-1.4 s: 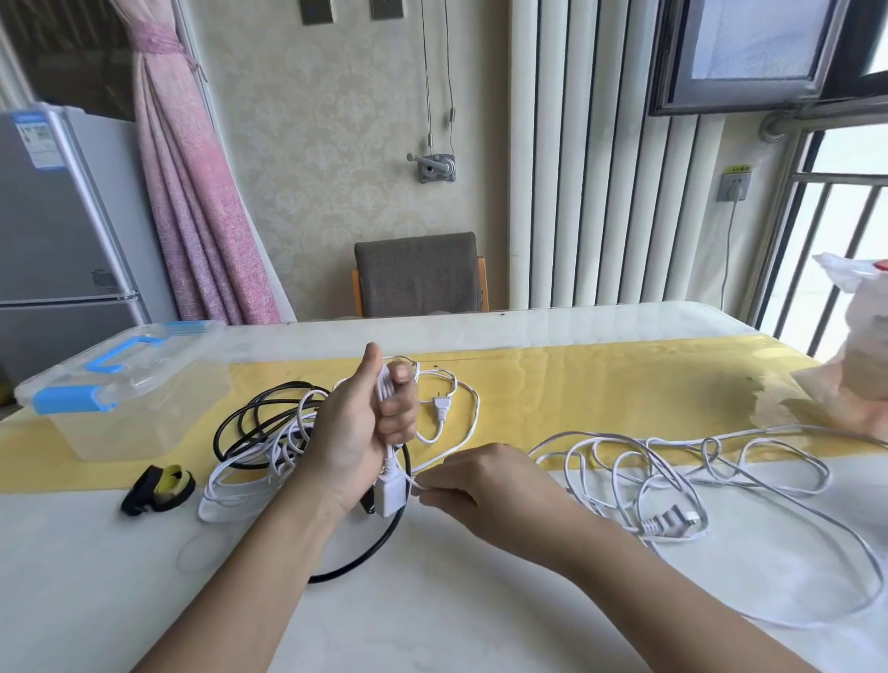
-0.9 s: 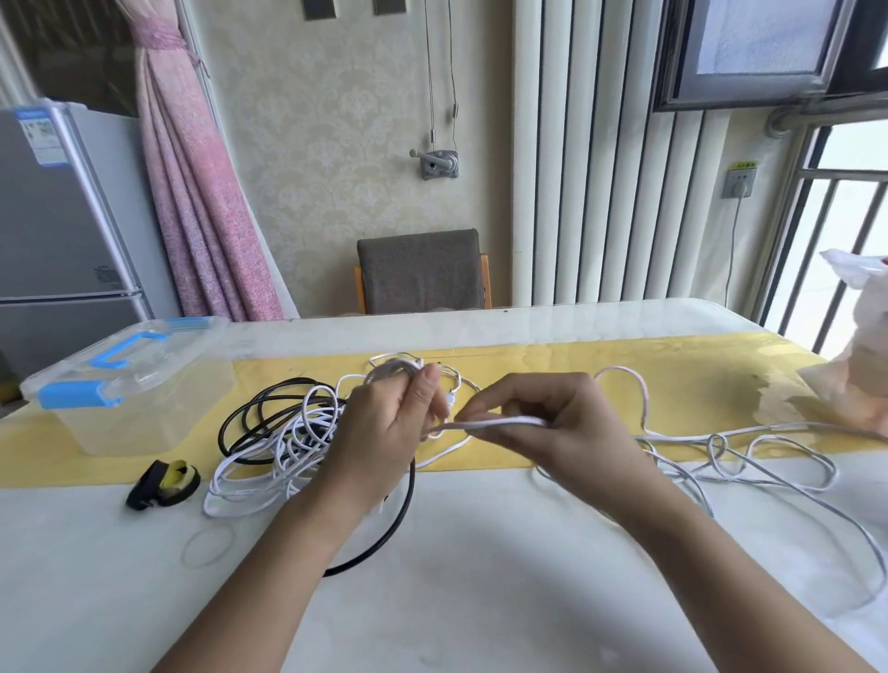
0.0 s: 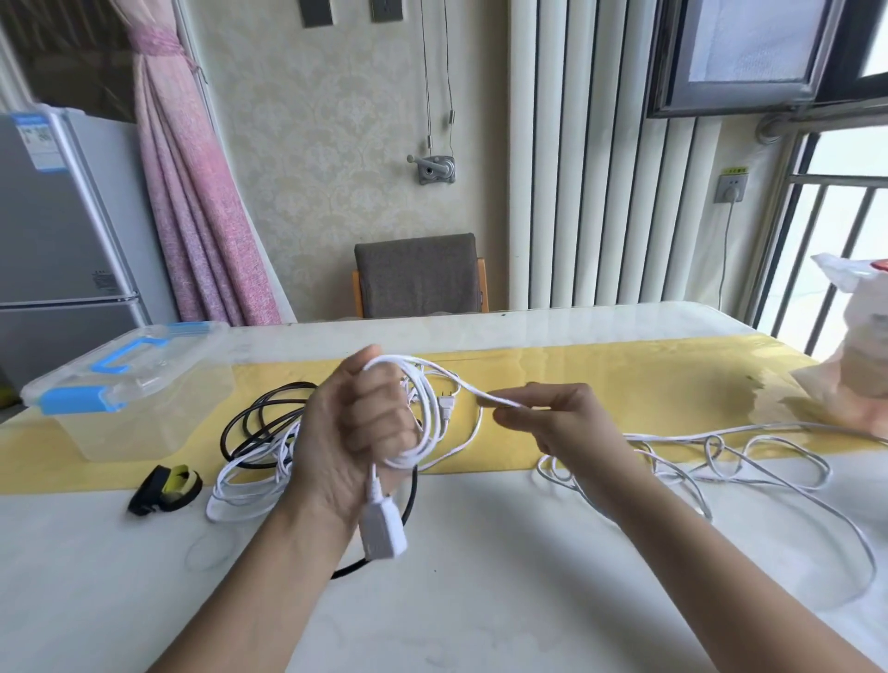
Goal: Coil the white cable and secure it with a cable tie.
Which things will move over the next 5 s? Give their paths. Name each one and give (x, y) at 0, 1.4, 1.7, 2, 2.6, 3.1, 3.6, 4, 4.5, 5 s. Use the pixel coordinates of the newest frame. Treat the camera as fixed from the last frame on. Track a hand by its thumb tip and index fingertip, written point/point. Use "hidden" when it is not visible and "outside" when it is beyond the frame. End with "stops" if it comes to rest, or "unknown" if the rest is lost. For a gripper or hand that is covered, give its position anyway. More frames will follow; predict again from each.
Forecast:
white extension cable: (427, 405) (476, 470) (446, 424) (410, 417) (412, 381) (439, 449) (415, 408) (396, 410) (395, 370) (451, 475)
left hand: (399, 358)/(366, 389) (490, 433)/(462, 489) (427, 388)/(402, 414) (378, 358)/(381, 366) (443, 392)/(450, 424) (466, 407)/(424, 470) (390, 351)/(387, 371) (373, 349)/(385, 354) (427, 378)/(442, 397) (484, 426)/(434, 502)
right hand: (495, 419)/(475, 402) (498, 405)/(581, 426) (517, 380)/(569, 431) (462, 446)/(472, 473) (465, 442)/(462, 441) (512, 379)/(504, 373) (510, 405)/(501, 407) (471, 465)/(457, 450) (470, 473)/(450, 467) (587, 377)/(555, 365)

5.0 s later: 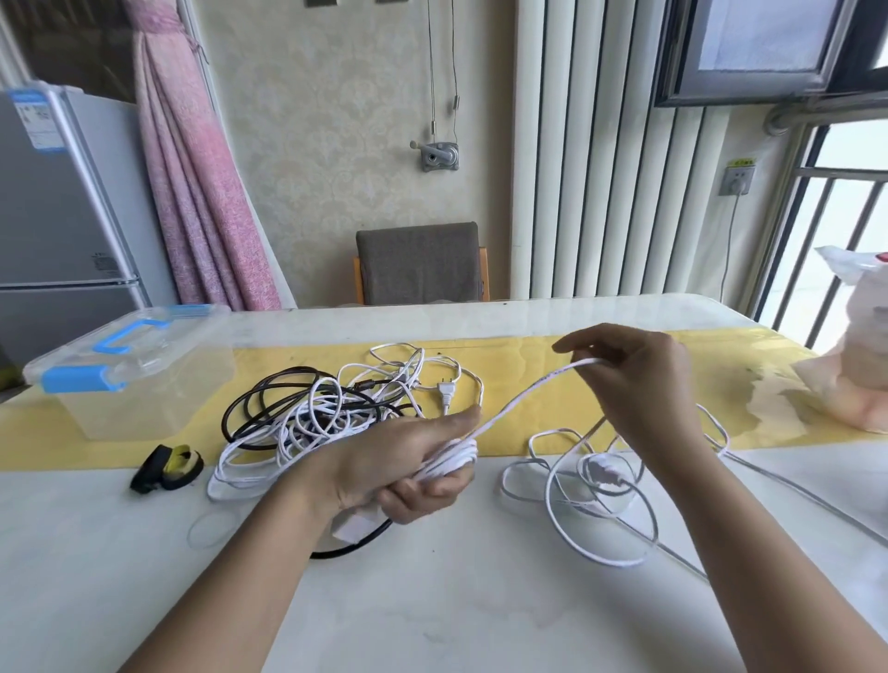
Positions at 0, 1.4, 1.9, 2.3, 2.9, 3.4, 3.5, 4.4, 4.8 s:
white extension cable: (451, 457) (403, 372) (404, 380) (285, 342) (338, 350) (304, 330) (310, 330) (361, 440) (402, 384)
left hand: (486, 409)/(434, 482) (447, 388)/(433, 422) (456, 408)/(391, 412) (327, 324)/(289, 380) (377, 343)/(335, 383) (346, 313)/(318, 357) (349, 315)/(325, 354) (394, 338)/(367, 375) (423, 346)/(383, 401)
right hand: (588, 363)/(557, 350) (519, 410)/(487, 414) (550, 402)/(546, 380) (579, 373)/(571, 355) (455, 440)/(481, 440) (525, 434)/(526, 443) (533, 416)/(522, 427) (543, 378)/(548, 371) (570, 366)/(546, 365)

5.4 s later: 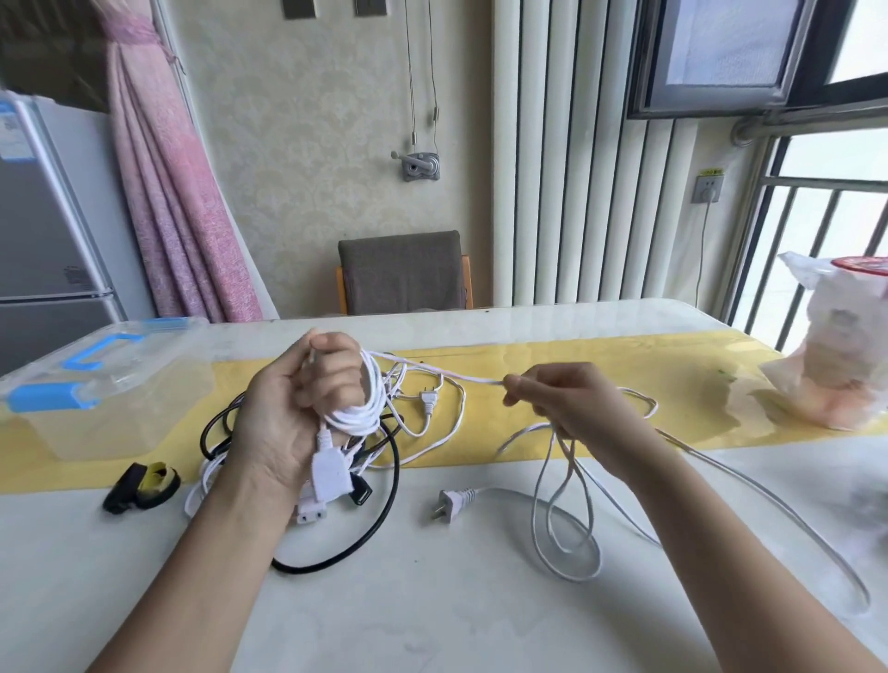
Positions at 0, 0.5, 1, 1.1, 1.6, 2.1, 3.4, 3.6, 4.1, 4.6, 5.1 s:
white extension cable: (369, 402) (367, 359) (433, 459) (438, 461) (396, 424) (393, 410) (384, 367) (359, 362) (420, 440) (419, 430) (417, 422)
left hand: (342, 338)/(342, 345) (408, 357)/(394, 402) (468, 413)/(423, 489) (489, 465)/(412, 503) (394, 373)/(357, 413) (377, 338)/(405, 369) (428, 366)/(441, 364) (399, 352)/(418, 355) (433, 376)/(438, 486) (427, 487)/(462, 469) (456, 477)/(456, 457)
right hand: (498, 388)/(502, 412) (426, 482)/(422, 498) (515, 375)/(498, 371) (540, 347)/(533, 344) (508, 395)/(506, 360) (499, 368)/(495, 379) (441, 431)/(452, 444) (426, 444)/(441, 469) (421, 458)/(424, 469) (476, 400)/(466, 378) (456, 425)/(453, 432)

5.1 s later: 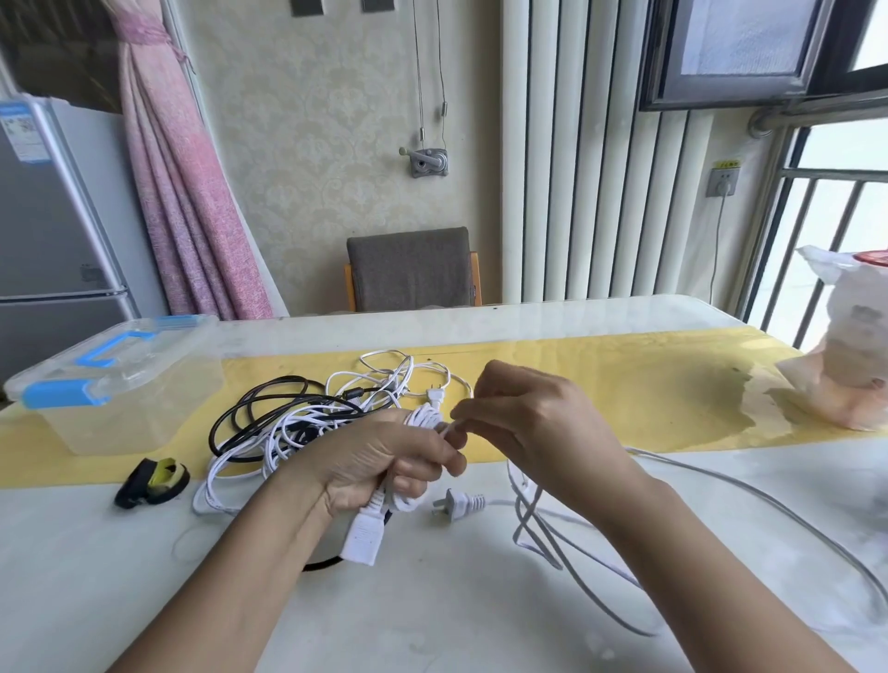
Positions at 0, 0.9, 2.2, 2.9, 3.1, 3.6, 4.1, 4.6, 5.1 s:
white extension cable: (422, 420) (410, 401) (367, 356) (364, 400) (335, 382) (277, 359) (314, 346) (411, 455) (397, 413)
left hand: (461, 477)/(461, 457) (437, 417)/(417, 460) (421, 368)/(420, 377) (335, 337)/(344, 348) (296, 342)/(290, 344) (238, 321)/(251, 321) (357, 340)/(368, 373) (442, 386)/(410, 480) (379, 340)/(359, 378)
right hand: (461, 424)/(458, 431) (549, 361)/(542, 372) (485, 441)/(441, 443) (504, 398)/(482, 402) (545, 362)/(526, 368) (476, 422)/(479, 440) (462, 446)/(448, 441) (481, 402)/(486, 401) (490, 423)/(480, 424)

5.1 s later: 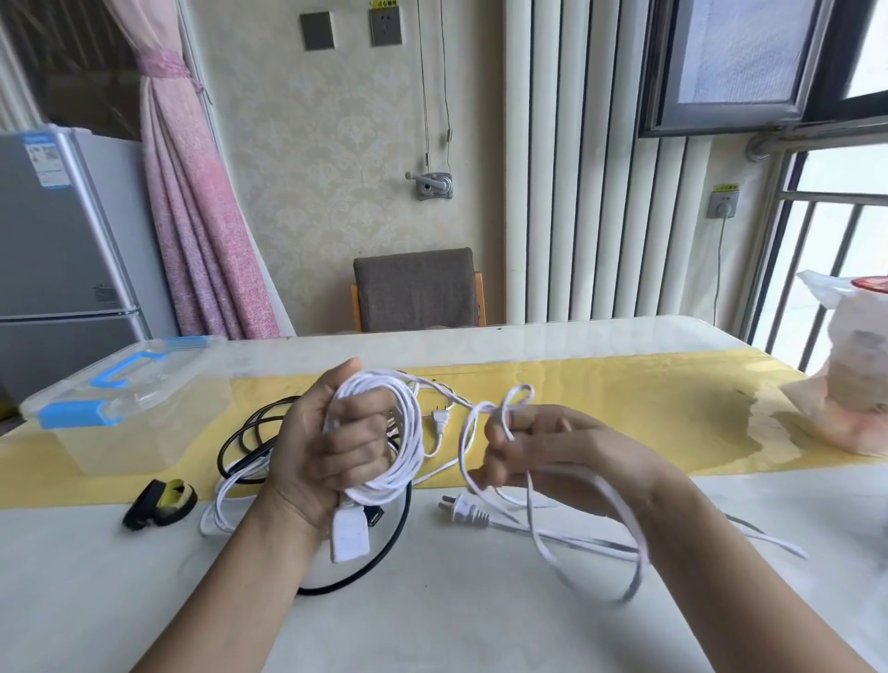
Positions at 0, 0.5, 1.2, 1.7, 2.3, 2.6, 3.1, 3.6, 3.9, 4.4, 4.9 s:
white extension cable: (404, 437) (396, 428) (365, 421) (381, 437) (372, 428) (400, 433) (356, 404) (406, 414) (429, 436) (396, 432) (403, 434)
left hand: (387, 365)/(367, 403) (361, 371)/(350, 390) (333, 376)/(329, 384) (363, 383)/(345, 412) (358, 384)/(369, 402) (396, 390)/(386, 423) (360, 369)/(379, 397) (408, 385)/(402, 441) (404, 359)/(425, 398) (377, 365)/(393, 363) (379, 369)/(386, 368)
right hand: (495, 448)/(485, 448) (509, 398)/(536, 434) (579, 426)/(544, 447) (620, 312)/(596, 306) (637, 325)/(608, 304) (536, 385)/(529, 345) (556, 374)/(535, 404) (470, 429)/(468, 373) (479, 429)/(470, 425) (445, 451)/(421, 459) (436, 445)/(444, 472)

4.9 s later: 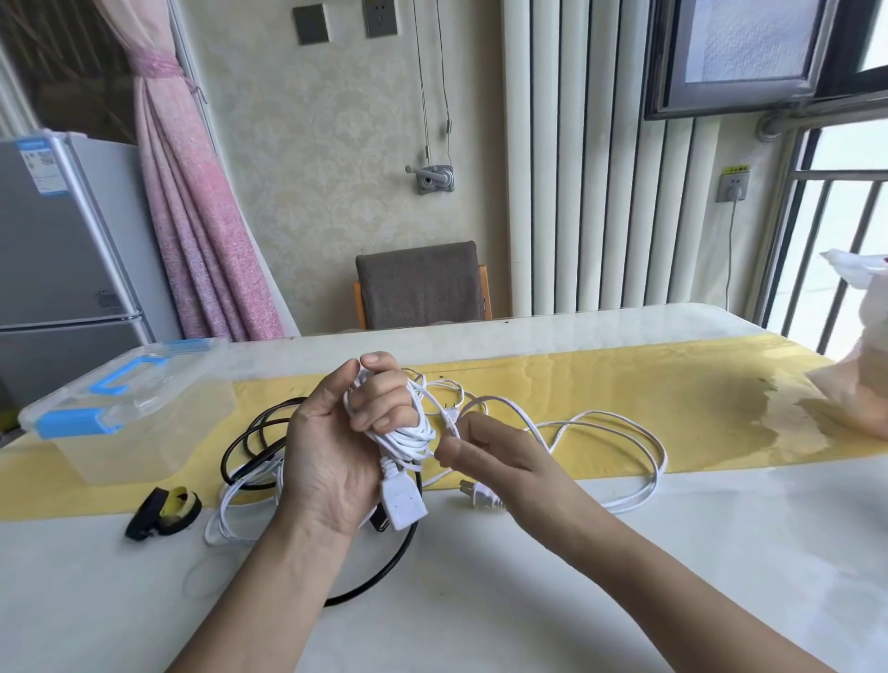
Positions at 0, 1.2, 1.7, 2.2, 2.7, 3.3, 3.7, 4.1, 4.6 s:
white extension cable: (412, 436) (429, 435) (419, 426) (418, 403) (443, 500) (420, 438) (392, 438) (408, 395) (394, 393)
left hand: (384, 367)/(391, 365) (391, 376)/(397, 374) (396, 350)/(419, 364) (471, 398)/(450, 464) (489, 462)/(453, 527) (389, 367)/(384, 397) (360, 354)/(379, 366) (448, 377)/(447, 417) (448, 405)/(434, 433)
right hand: (448, 446)/(456, 474) (482, 460)/(472, 469) (436, 488)/(450, 507) (473, 466)/(455, 474) (512, 428)/(522, 423) (474, 468)/(473, 481) (441, 491)/(459, 505) (447, 505)/(441, 508) (462, 453)/(442, 471)

